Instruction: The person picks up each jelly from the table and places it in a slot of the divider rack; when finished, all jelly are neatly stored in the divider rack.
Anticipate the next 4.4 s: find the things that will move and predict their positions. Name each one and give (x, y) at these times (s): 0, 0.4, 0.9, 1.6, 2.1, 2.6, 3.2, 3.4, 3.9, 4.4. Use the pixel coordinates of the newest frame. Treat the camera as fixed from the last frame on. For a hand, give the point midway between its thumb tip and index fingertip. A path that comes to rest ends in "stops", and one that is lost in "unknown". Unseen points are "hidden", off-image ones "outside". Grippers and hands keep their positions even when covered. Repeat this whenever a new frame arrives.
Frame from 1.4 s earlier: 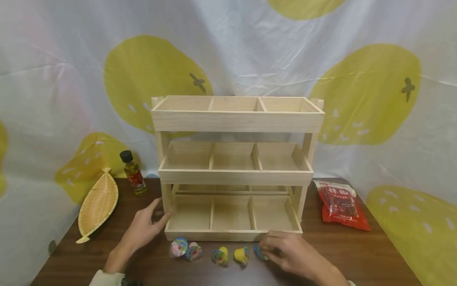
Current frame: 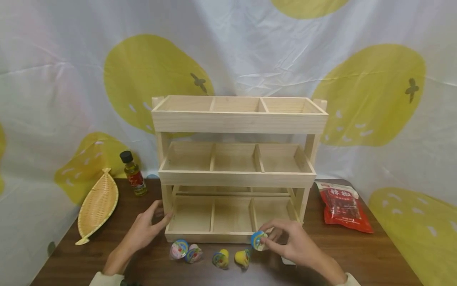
pale yellow jelly cup: (259, 241) (264, 219) stops
right hand: (261, 232) (266, 214) (264, 208) (259, 211) (259, 213) (259, 212) (270, 210) (280, 224) (287, 252) (286, 251)

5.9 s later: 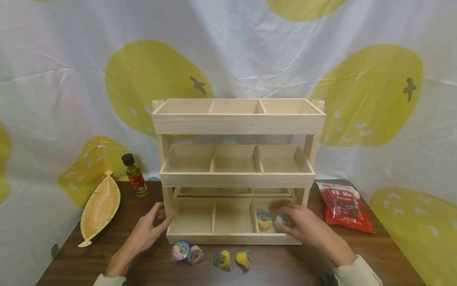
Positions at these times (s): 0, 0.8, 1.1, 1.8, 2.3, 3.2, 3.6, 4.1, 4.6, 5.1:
yellow jelly cup: (243, 258) (243, 258) (243, 258) (243, 258) (243, 258) (242, 258) (240, 259) (241, 258) (242, 256) (242, 243)
right hand: (276, 214) (271, 215) (271, 215) (271, 216) (272, 211) (243, 251) (240, 255) (240, 253) (241, 248) (240, 237)

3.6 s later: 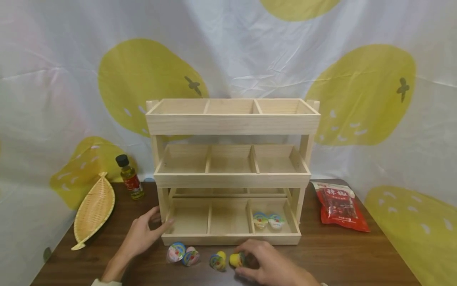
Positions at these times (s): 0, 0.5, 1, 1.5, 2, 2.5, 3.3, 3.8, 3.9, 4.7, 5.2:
yellow jelly cup: (236, 260) (237, 258) (238, 257) (238, 243) (239, 226) (239, 219) stops
right hand: (236, 255) (236, 254) (237, 249) (236, 238) (236, 222) (237, 215) (238, 214) (239, 216) (240, 216) (240, 217) (231, 227)

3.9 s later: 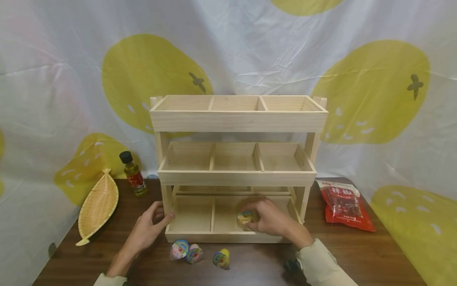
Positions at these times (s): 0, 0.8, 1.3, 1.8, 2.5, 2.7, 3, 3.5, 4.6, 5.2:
yellow jelly cup: (221, 257) (221, 257) (221, 257) (218, 258) (219, 258) (217, 258) (217, 258) (217, 258) (221, 246) (227, 219)
right hand: (243, 214) (244, 215) (234, 225) (220, 252) (225, 251) (225, 251) (219, 251) (215, 253) (219, 241) (225, 217)

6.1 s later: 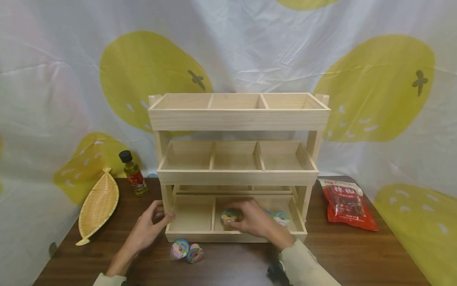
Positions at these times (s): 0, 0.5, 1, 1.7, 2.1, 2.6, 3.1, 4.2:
right hand: (228, 213) (228, 215) (228, 215) (228, 216) (228, 213) (214, 228) (200, 248) (207, 244)

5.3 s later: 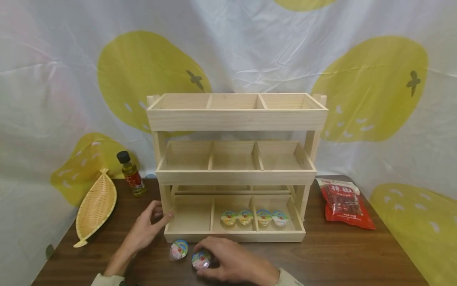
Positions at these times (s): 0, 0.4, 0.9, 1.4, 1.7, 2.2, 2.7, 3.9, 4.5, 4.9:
pink jelly cup: (201, 260) (202, 264) (200, 255) (204, 224) (203, 218) stops
right hand: (200, 255) (200, 260) (199, 250) (203, 222) (202, 214) (202, 208) (202, 213) (204, 209) (189, 242) (187, 254)

